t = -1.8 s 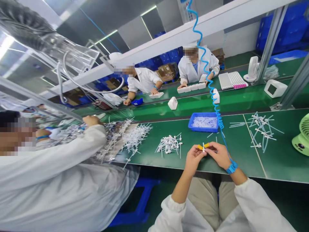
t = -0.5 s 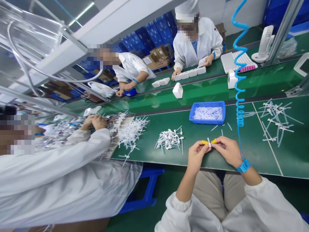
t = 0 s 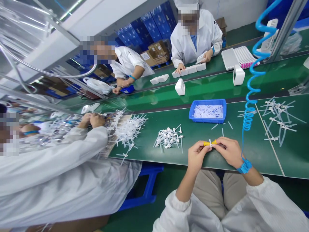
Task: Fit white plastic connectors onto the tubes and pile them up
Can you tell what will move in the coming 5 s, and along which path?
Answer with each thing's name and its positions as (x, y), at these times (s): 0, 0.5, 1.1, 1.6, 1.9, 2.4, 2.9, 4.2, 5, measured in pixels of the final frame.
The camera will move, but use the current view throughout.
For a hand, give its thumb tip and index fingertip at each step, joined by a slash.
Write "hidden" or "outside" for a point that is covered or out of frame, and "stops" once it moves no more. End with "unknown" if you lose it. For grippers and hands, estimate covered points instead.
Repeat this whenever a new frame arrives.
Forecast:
short translucent tube: (223, 132) (223, 132) (223, 132) (223, 132) (223, 133) (218, 145) stops
left hand: (211, 146)/(210, 146) (211, 145)/(209, 141) (211, 144)/(209, 139) (211, 146)/(212, 142) (211, 146)/(215, 144) (211, 146)/(213, 144) (210, 147)/(214, 146) (212, 146)/(211, 143) (212, 146)/(211, 144)
right hand: (213, 144)/(213, 148) (213, 141)/(213, 144) (214, 140)/(213, 144) (228, 133)/(227, 129) (224, 135)/(222, 132) (221, 136)/(218, 134) (217, 138)/(213, 132) (217, 142)/(216, 141) (218, 144)/(213, 141)

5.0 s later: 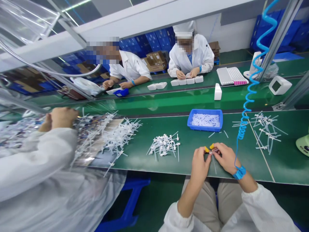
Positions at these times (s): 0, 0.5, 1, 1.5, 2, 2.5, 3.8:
right hand: (215, 152)/(210, 149) (214, 152)/(211, 150) (216, 151)/(211, 151) (214, 151)/(211, 150) (214, 150)/(213, 153) (212, 150)/(216, 155) (211, 149)/(211, 146)

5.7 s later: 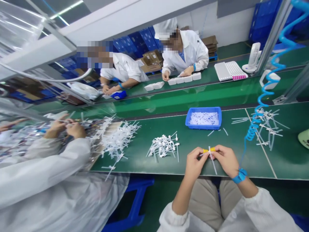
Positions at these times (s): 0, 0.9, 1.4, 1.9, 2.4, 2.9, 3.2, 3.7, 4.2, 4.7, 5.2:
white connector with tubes: (210, 152) (207, 149) (209, 150) (270, 135) hidden hidden hidden hidden hidden hidden hidden
white connector with tubes: hidden hidden hidden hidden hidden hidden (177, 138) (185, 135) (210, 152) stops
short translucent tube: (225, 131) (225, 131) (225, 131) (225, 131) (225, 131) (226, 127) (226, 127) (228, 129) (223, 138) (219, 145) (225, 144)
left hand: (208, 152)/(207, 157) (207, 152)/(205, 149) (209, 154)/(209, 151) (209, 154)/(209, 147) (205, 154)/(207, 147) (175, 138)/(176, 134) (175, 136)/(178, 136) (188, 137)/(187, 133) (210, 152)/(212, 152) (213, 154)/(213, 150) (211, 154)/(213, 149)
right hand: (209, 152)/(211, 155) (206, 150)/(207, 151) (207, 149)/(208, 151) (272, 136)/(268, 136) (255, 136)/(254, 131) (228, 133)/(225, 132) (230, 132)/(226, 130) (233, 131)/(231, 130) (226, 138)/(223, 136) (221, 145)/(219, 142) (222, 142)/(222, 140)

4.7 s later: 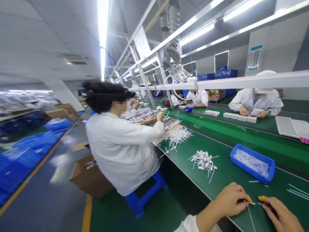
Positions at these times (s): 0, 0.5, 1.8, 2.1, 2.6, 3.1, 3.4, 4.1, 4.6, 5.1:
white connector with tubes: (248, 204) (249, 204) (250, 206) (251, 207) (251, 208) (251, 208) (252, 209) (252, 208) (252, 206) (253, 202)
short translucent tube: (260, 204) (272, 205) (255, 206) (256, 207) (256, 209) (255, 208) (255, 208) (256, 206) (257, 206) (258, 199)
left hand: (249, 207)/(251, 202) (249, 205)/(253, 199) (253, 210)/(254, 202) (253, 210)/(253, 202) (253, 213)/(251, 204) (253, 212)/(250, 204) (253, 211)/(249, 204) (251, 209)/(252, 200) (252, 208)/(253, 199) (255, 205)/(250, 201)
right hand: (264, 206)/(261, 201) (269, 199)/(268, 198) (254, 206)/(255, 206) (254, 207)/(254, 207) (255, 209)/(253, 207) (254, 208)/(252, 206) (255, 209)/(251, 206) (252, 207)/(253, 214) (262, 207)/(257, 204) (257, 208)/(254, 205)

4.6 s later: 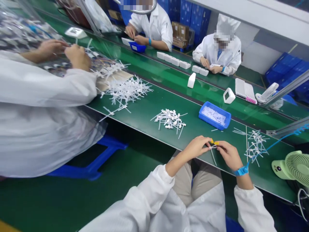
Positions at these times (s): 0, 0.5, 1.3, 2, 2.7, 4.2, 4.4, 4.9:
short translucent tube: (214, 147) (216, 143) (215, 148) (212, 140) hidden hidden hidden hidden
white connector with tubes: hidden hidden hidden hidden hidden (181, 121) (190, 131) (202, 144)
left hand: (210, 149)/(212, 143) (215, 147)/(210, 145) (215, 150)/(214, 151) (212, 144)/(210, 144) (219, 137)/(221, 131) (181, 122)/(181, 121) (189, 131)/(189, 130) (200, 145)/(201, 144)
right hand: (217, 147)/(214, 146) (215, 149)/(213, 147) (215, 150)/(213, 152) (213, 147)/(211, 147) (212, 151)/(209, 151) (210, 152)/(206, 152) (214, 146)/(210, 145) (212, 120)/(211, 120)

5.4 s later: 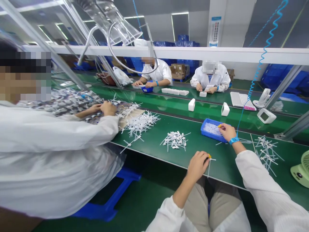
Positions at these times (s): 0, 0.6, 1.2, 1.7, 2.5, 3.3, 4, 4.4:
white connector with tubes: (210, 159) (220, 166) stops
short translucent tube: (219, 128) (225, 162) (223, 164) (223, 165) (222, 165) (222, 164) stops
left hand: (208, 160)/(210, 159) (220, 168)/(218, 166) stops
right hand: (220, 129)/(218, 128) (226, 160)/(225, 158) (224, 164)/(225, 163) (223, 165)/(223, 166) (222, 165)/(223, 163) (221, 164)/(224, 164) (220, 164)/(221, 166) (220, 165)/(219, 162)

